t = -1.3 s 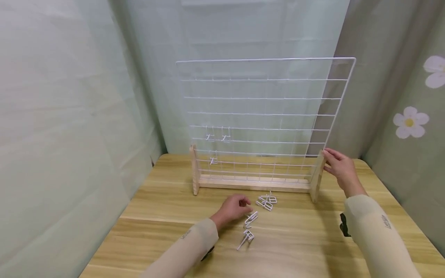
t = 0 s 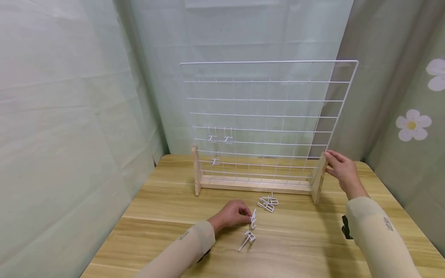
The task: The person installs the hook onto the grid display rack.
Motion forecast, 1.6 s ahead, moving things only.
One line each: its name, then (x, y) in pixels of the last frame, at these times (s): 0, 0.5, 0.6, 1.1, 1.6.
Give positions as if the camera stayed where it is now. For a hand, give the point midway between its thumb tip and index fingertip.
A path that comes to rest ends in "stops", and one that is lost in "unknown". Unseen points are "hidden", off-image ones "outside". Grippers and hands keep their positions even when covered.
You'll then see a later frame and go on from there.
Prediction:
white wire hook: (253, 219) (245, 202) (244, 199) (231, 186) (229, 168)
left hand: (244, 220) (238, 205) (236, 202) (227, 189) (222, 170)

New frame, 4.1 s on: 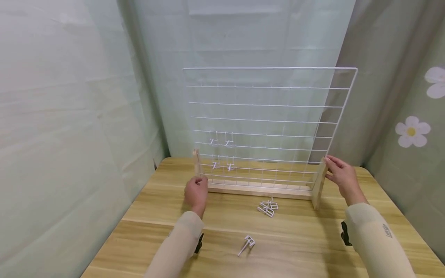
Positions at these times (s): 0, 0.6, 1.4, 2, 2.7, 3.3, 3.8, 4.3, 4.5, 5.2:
white wire hook: (248, 243) (248, 243) (248, 243) (248, 243) (248, 243) (248, 243) (248, 243) (248, 243) (249, 240) (233, 231)
left hand: (196, 179) (183, 155) (188, 147) stops
right hand: (317, 157) (318, 157) (319, 156) (319, 157) (318, 165) (269, 183) (253, 210) (246, 234) (243, 234) (241, 225)

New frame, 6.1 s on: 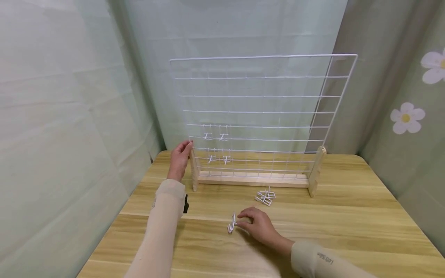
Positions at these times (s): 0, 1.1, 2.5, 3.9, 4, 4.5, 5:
white wire hook: (233, 223) (233, 225) (251, 187) (291, 128) (291, 128) (290, 133) (289, 136)
right hand: (230, 222) (226, 226) (243, 191) (284, 132) (283, 132) (281, 137) (280, 144)

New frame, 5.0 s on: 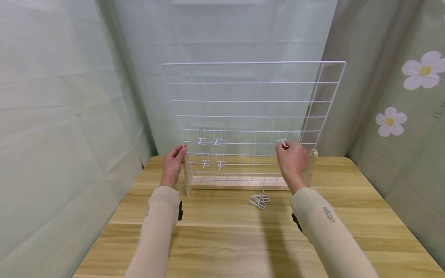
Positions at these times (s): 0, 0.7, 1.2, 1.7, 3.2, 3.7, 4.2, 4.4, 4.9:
white wire hook: (261, 198) (261, 198) (261, 198) (261, 198) (262, 197) (262, 197) (263, 196) (264, 195) (266, 189)
right hand: (274, 147) (270, 162) (266, 180) (260, 191) (259, 193) (259, 197) (259, 198) (260, 198) (261, 193)

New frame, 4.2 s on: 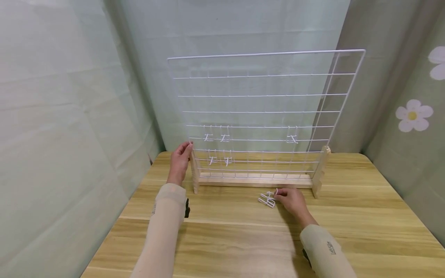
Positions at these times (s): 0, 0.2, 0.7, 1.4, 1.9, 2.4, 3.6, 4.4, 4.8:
white wire hook: (272, 195) (273, 194) (275, 187) (288, 179) (299, 171) (309, 158) (314, 130) (309, 136) (309, 136)
right hand: (268, 196) (268, 196) (270, 191) (278, 181) (293, 174) (302, 161) (307, 131) (302, 145) (299, 153)

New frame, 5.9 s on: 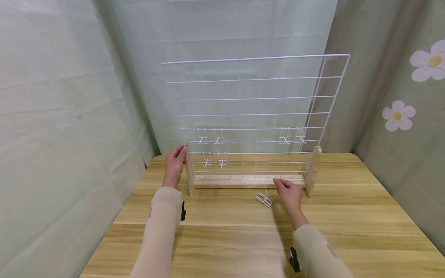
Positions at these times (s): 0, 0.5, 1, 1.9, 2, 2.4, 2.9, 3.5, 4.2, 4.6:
white wire hook: (264, 200) (264, 200) (264, 200) (262, 199) (262, 198) (262, 198) (265, 196) (274, 179) (295, 157) (296, 154)
right hand: (268, 181) (261, 189) (259, 195) (256, 199) (256, 199) (256, 200) (259, 197) (268, 182) (288, 160) (289, 157)

